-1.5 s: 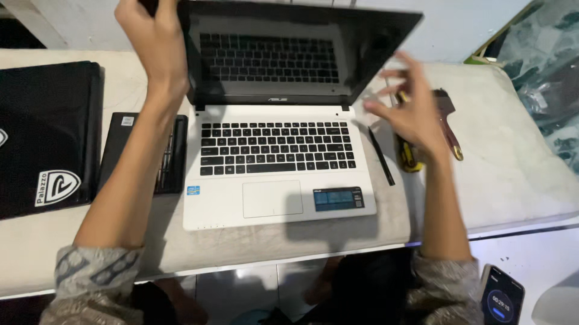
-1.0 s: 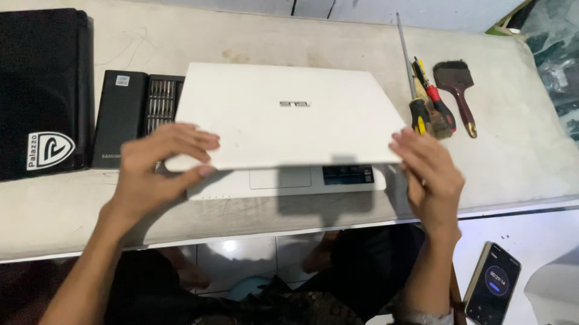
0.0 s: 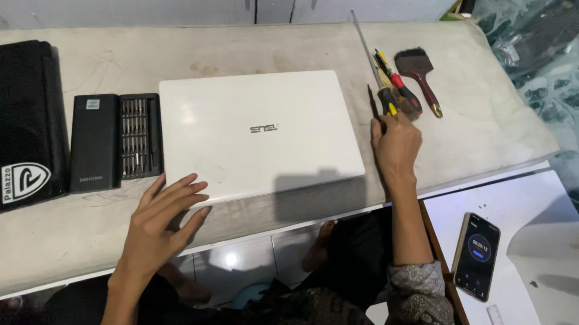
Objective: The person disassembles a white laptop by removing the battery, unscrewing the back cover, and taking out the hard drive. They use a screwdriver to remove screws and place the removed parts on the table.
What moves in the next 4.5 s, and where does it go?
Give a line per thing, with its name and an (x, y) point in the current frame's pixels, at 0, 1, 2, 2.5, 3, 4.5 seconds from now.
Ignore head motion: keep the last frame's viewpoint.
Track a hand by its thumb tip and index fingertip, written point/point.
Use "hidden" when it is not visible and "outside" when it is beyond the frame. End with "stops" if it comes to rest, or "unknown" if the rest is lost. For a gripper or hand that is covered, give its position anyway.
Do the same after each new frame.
white ASUS laptop with black underside: (260, 135) (267, 137) (275, 153) (278, 150) (269, 154) (271, 161)
long black laptop battery: hidden hidden (216, 144) (226, 119) (235, 101) (258, 100)
black tray of screwdriver bits: (140, 135) (140, 135) (140, 135) (140, 135) (140, 135) (128, 113)
left hand: (207, 212)/(207, 201) (195, 182)/(173, 164) (233, 53)/(249, 76) (289, 88)/(281, 88) (183, 178)/(174, 169) (190, 116)/(192, 103)
right hand: (376, 120)/(381, 118) (342, 138)/(347, 149) (325, 243)/(304, 237) (242, 246)/(218, 241) (356, 139)/(365, 124) (323, 105)/(320, 89)

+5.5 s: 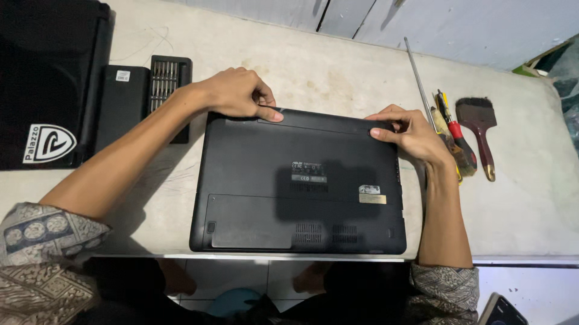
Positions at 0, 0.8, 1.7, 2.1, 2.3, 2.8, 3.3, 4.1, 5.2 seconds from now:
white ASUS laptop with black underside: (299, 181) (296, 179) (298, 180) (300, 180) (296, 181) (301, 182) (314, 180) (317, 134) (316, 152)
long black laptop battery: (303, 120) (292, 117) (301, 112) (304, 98) (303, 86) (311, 97) stops
left hand: (280, 123)/(273, 114) (244, 115)/(247, 97) (241, 118)/(246, 72) (242, 120)/(245, 72) (242, 121)/(239, 84) (235, 171)/(198, 161) (224, 163)/(201, 149) (200, 75)/(192, 60) (204, 160)/(201, 139)
right hand: (369, 136)/(369, 117) (310, 129)/(313, 111) (293, 117)/(298, 104) (278, 101)/(278, 86) (294, 80)/(295, 64) (375, 171)/(401, 186) (389, 188)/(417, 176) (396, 155)/(437, 132) (442, 177)/(407, 157)

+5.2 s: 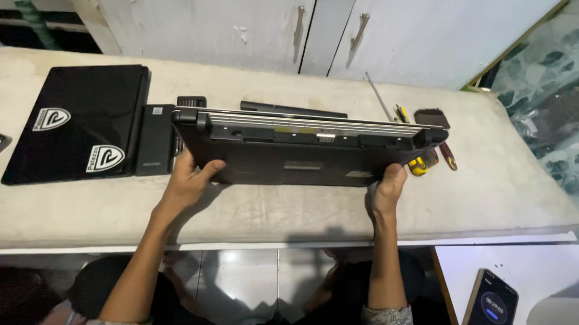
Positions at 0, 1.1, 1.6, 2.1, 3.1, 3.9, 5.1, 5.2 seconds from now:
white ASUS laptop with black underside: (303, 149) (296, 140) (288, 152) (302, 153) (296, 145) (295, 176) (291, 164) (291, 164)
left hand: (219, 160)/(216, 146) (213, 136)/(215, 149) (212, 134)/(214, 134) (197, 139)/(207, 146) (172, 150)/(190, 138) (228, 160)/(217, 158) (274, 219)/(274, 179) (275, 218)/(274, 181)
right hand: (403, 158)/(376, 151) (385, 143)/(374, 136) (376, 142)/(366, 148) (404, 157)/(395, 148) (407, 173)/(420, 188) (372, 160)/(368, 165) (299, 219)/(307, 180) (298, 217)/(307, 182)

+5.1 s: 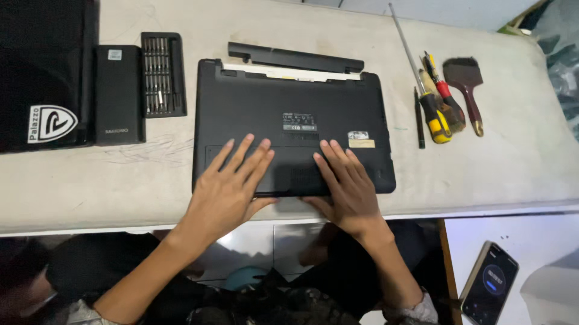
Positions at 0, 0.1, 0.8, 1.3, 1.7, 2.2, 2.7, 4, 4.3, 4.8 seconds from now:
slim black precision screwdriver: (419, 118) (419, 118) (419, 118) (419, 118) (413, 115) (421, 134) (419, 145) (407, 140) (398, 145) (395, 149)
left hand: (273, 199)/(273, 153) (274, 198)/(273, 155) (297, 201)/(296, 156) (342, 208)/(344, 148) (375, 196)/(374, 143) (384, 195)/(377, 143) (384, 194)/(378, 144) (413, 156)/(392, 144) (382, 165)/(381, 144) (368, 193)/(356, 167)
right hand: (302, 196)/(313, 153) (301, 196)/(313, 155) (332, 192)/(362, 146) (372, 175)/(384, 135) (416, 123)/(424, 125) (424, 131)/(425, 128) (420, 137)/(428, 138) (412, 142)/(424, 135) (402, 141)/(416, 139) (411, 134)/(419, 144)

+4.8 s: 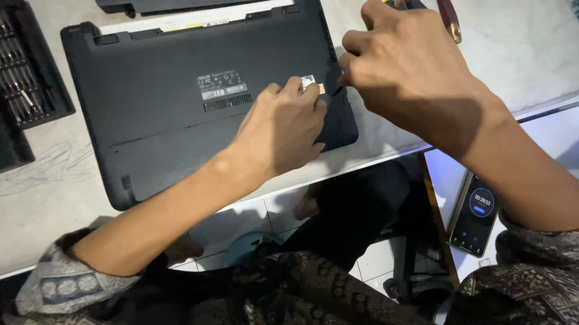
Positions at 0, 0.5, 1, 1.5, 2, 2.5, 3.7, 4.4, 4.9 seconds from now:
slim black precision screwdriver: (342, 88) (343, 87) (351, 69) (360, 49) (337, 27) (355, 23) (191, 138) (175, 115) (214, 93)
left hand: (326, 147)/(305, 119) (325, 159)/(304, 113) (359, 98)/(350, 87) (354, 87)/(350, 79) (343, 62)/(337, 58) (346, 65)/(330, 69) (181, 190)/(151, 117) (178, 199)/(145, 144) (193, 192)/(186, 117)
right hand: (357, 63)/(369, 74) (367, 57)/(369, 79) (345, 64)/(379, 57) (357, 50)/(351, 28) (337, 93)/(335, 87) (329, 58)/(332, 22) (213, 182)/(212, 140) (211, 178)/(206, 127) (228, 156)/(228, 107)

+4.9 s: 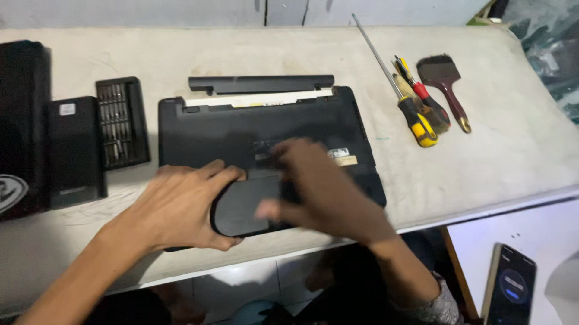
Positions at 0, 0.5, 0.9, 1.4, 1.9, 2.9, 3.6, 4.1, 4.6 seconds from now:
slim black precision screwdriver: (271, 160) (417, 149) (418, 145) (411, 143) (408, 141) (399, 156) (392, 156) (391, 154) (381, 163)
left hand: (234, 244)/(239, 177) (292, 216)/(251, 178) (295, 192)/(256, 185) (293, 188)/(257, 187) (293, 188)/(260, 187) (305, 183)/(266, 186) (306, 189)/(288, 181) stops
right hand: (275, 213)/(279, 172) (392, 150)/(396, 155) (383, 152)/(393, 150) (388, 152)/(407, 122) (391, 148)/(419, 119) (392, 161)/(406, 166) (394, 161)/(403, 162) (391, 164)/(397, 163) (392, 158)/(407, 162)

